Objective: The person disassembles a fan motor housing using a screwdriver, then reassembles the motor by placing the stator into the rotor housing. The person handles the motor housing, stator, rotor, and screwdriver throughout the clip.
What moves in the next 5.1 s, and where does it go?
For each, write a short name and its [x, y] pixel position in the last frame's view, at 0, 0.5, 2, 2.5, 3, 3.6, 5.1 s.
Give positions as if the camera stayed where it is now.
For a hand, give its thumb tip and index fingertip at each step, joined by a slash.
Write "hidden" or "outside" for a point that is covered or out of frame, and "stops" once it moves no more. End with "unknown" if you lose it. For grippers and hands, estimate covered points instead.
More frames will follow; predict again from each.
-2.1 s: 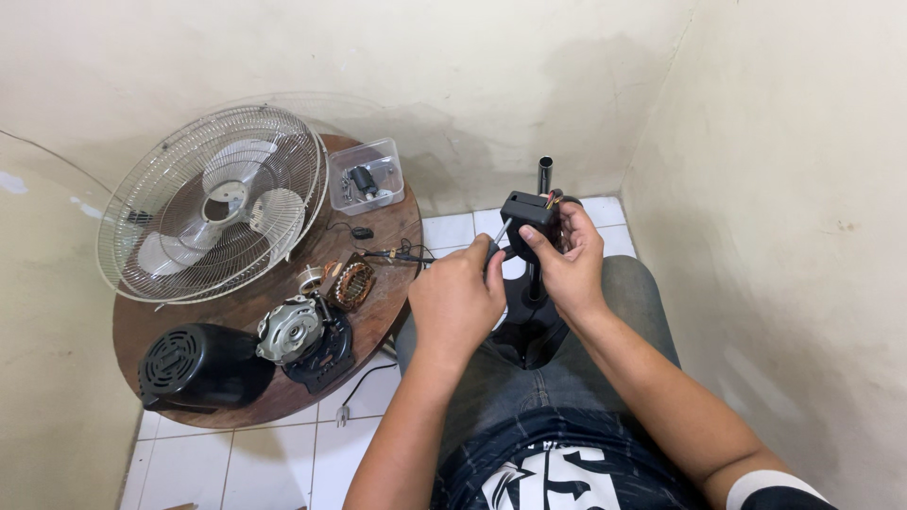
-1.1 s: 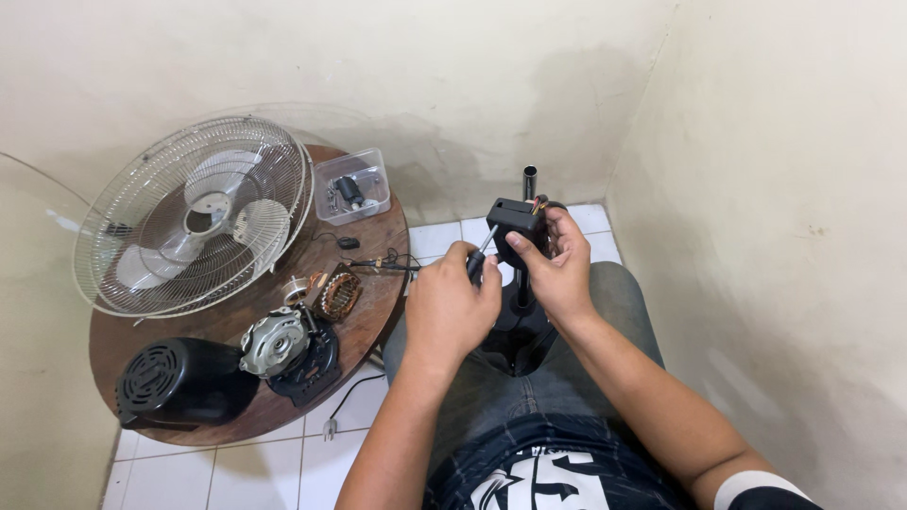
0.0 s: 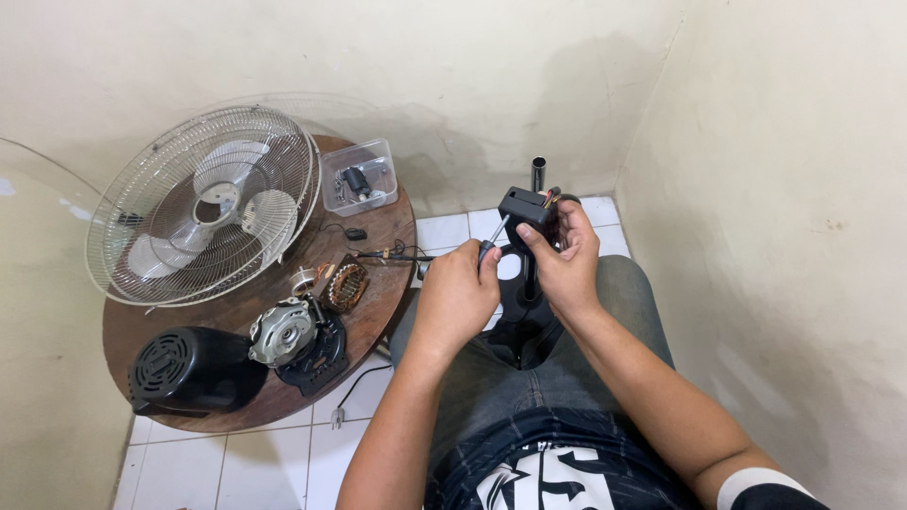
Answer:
black-handled screwdriver: [488, 246] [492, 243] [494, 248] [500, 233] [500, 245] [492, 239] hidden
left hand: [498, 249]/[484, 268] [500, 253]/[482, 253] [494, 249]/[496, 245] [501, 248]/[498, 234] [503, 239]/[509, 232] [492, 264]/[492, 222] [494, 263]/[503, 229]

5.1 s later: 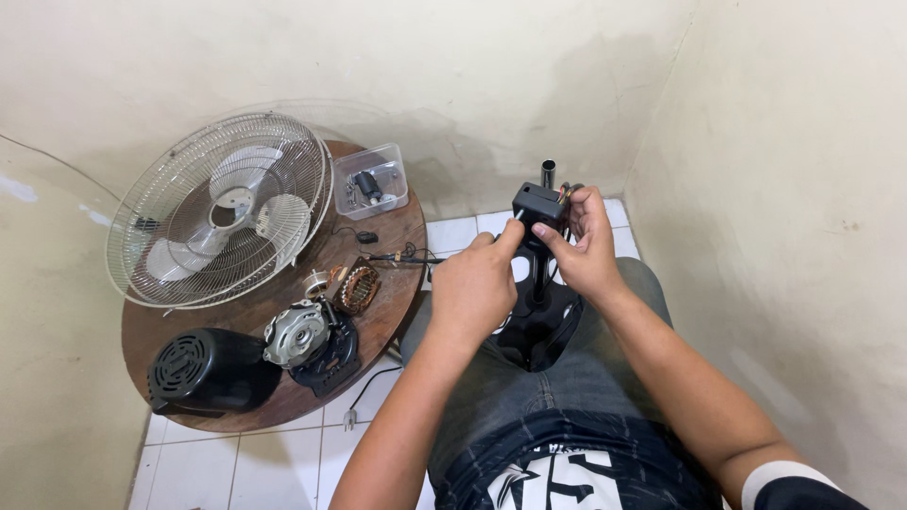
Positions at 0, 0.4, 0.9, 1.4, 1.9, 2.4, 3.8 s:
black-handled screwdriver: hidden [503, 257] [508, 244] [505, 233] [478, 264] [496, 259] [557, 279]
black switch box: [540, 213] [552, 218] [554, 217] [557, 222] [564, 248] [531, 234] [510, 199]
left hand: [504, 261]/[512, 228] [506, 243]/[532, 238] [514, 247]/[519, 233] [496, 263]/[505, 217] [498, 265]/[494, 252] [528, 265]/[514, 241] [585, 304]/[564, 260]
right hand: [536, 228]/[561, 203] [542, 232]/[567, 209] [538, 231]/[562, 205] [537, 232]/[563, 207] [566, 225]/[559, 216] [559, 223]/[537, 212] [600, 216]/[550, 215]

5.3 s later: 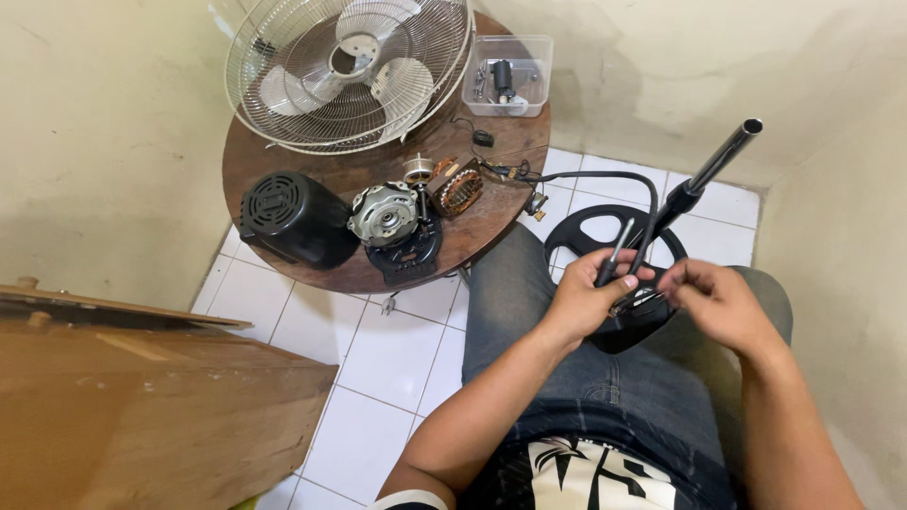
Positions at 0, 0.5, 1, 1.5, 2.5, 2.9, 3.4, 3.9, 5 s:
black-handled screwdriver: [611, 261] [600, 279] [554, 231] [538, 221] [456, 188] [482, 177] [524, 176] [541, 138] [508, 124]
black switch box: [633, 315] [602, 267] stops
black sleeved cable: [649, 188] [636, 164] [587, 199] [555, 218] [514, 167] [511, 165] [529, 165] [538, 166] hidden
copper-wound stator: [458, 190] [458, 190] [458, 190] [458, 190] [458, 190] [458, 190] [458, 190] [458, 190] [464, 171]
left hand: [633, 280]/[639, 260] [609, 294]/[617, 275] [567, 238]/[568, 216] [548, 218]/[552, 217] [458, 188]/[460, 178] [491, 186]/[486, 173] [524, 174]/[512, 166] [525, 179]/[523, 170] [451, 174]/[439, 145]
right hand: [668, 288]/[661, 284] [649, 234]/[632, 224] [602, 311]/[593, 304] [582, 338]/[572, 331] [529, 210]/[539, 193] [521, 215]/[530, 192] [546, 206]/[537, 184] [555, 155]/[553, 148] [503, 137]/[507, 115]

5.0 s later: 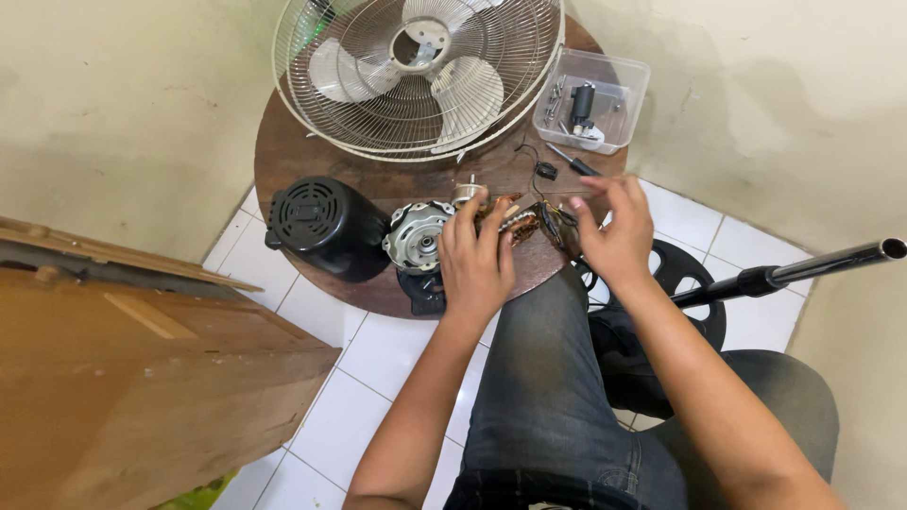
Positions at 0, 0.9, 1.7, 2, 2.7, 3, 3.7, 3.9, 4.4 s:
copper-wound stator: [519, 222] [520, 245] [523, 258] [525, 260] [525, 262] [525, 263] [526, 269] stops
left hand: [506, 238]/[502, 204] [507, 283]/[504, 242] [510, 294]/[518, 266] [513, 301]/[518, 280] [512, 306]/[519, 283] [532, 326]/[520, 286] [478, 230]/[460, 202] [498, 201]/[455, 184] [499, 201]/[460, 189]
right hand: [575, 202]/[586, 181] [532, 267]/[514, 231] [541, 290]/[533, 266] [550, 294]/[539, 274] [554, 296]/[542, 277] [555, 298]/[541, 277] [556, 299]/[547, 279] [554, 281]/[549, 264] [554, 266]/[554, 254]

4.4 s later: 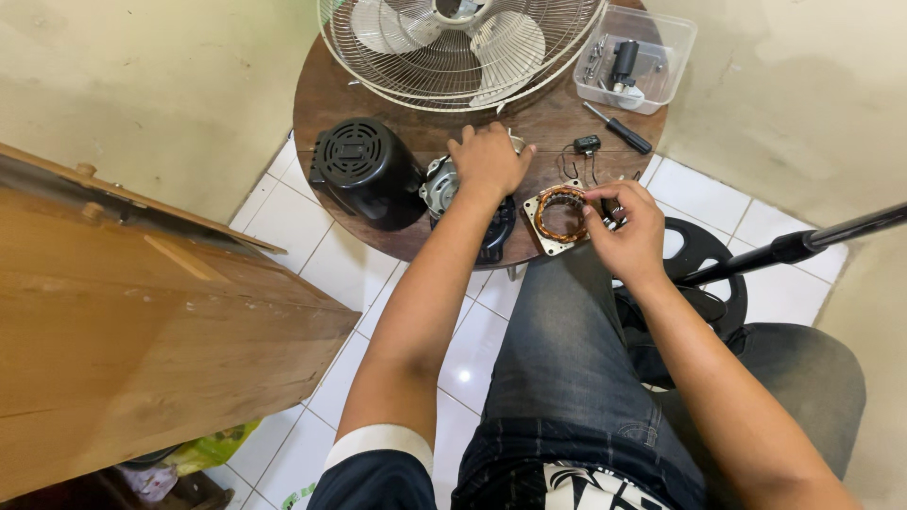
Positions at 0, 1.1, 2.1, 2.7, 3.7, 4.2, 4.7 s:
rotor with steel shaft: [513, 144] [550, 169] [588, 212] [649, 202] outside outside hidden
silver motor end cover: [445, 186] [445, 186] [454, 193] [497, 177] outside [879, 408] outside
left hand: [534, 150]/[496, 140] [554, 152]/[548, 152] [479, 219]/[469, 213] [481, 187]/[479, 183] [740, 260]/[746, 267] [727, 264]/[760, 282] [768, 313]/[801, 340]
right hand: [589, 208]/[590, 196] [614, 198]/[598, 188] [630, 177]/[595, 185] [658, 187]/[638, 189] outside [898, 416]/[895, 378] [882, 473]/[845, 363]

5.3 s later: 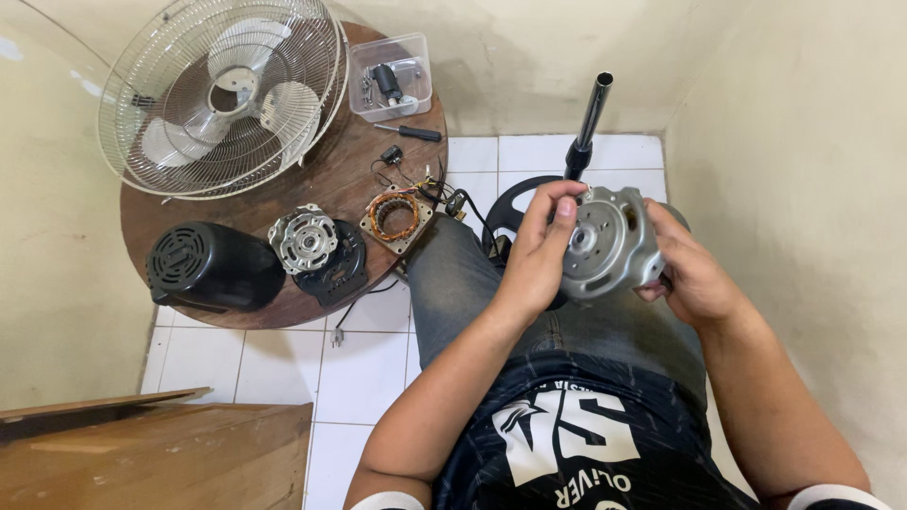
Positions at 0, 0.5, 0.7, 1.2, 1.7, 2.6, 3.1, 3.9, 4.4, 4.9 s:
rotor with steel shaft: hidden [615, 241] [618, 246] [609, 256] [613, 255] hidden hidden hidden [602, 223] [574, 215]
silver motor end cover: [605, 244] [588, 254] [543, 220] [563, 228] [580, 236] [612, 246] [634, 269] [637, 262] [596, 192] [565, 198]
left hand: [574, 202]/[586, 191] [614, 314]/[571, 198] [517, 231]/[557, 187] [508, 214]/[582, 213] [542, 236]/[584, 216] [640, 316]/[577, 185] [640, 363]/[606, 220] [636, 349]/[602, 227] [624, 292]/[560, 173] [580, 244]/[532, 182]
right hand: [646, 234]/[615, 210] [627, 238]/[609, 238] [632, 234]/[611, 236] [608, 255]/[608, 243] [614, 256]/[616, 243] [709, 270]/[622, 206] [718, 317]/[627, 221] [714, 292]/[648, 215] [648, 194]/[595, 216] [619, 211]/[574, 219]

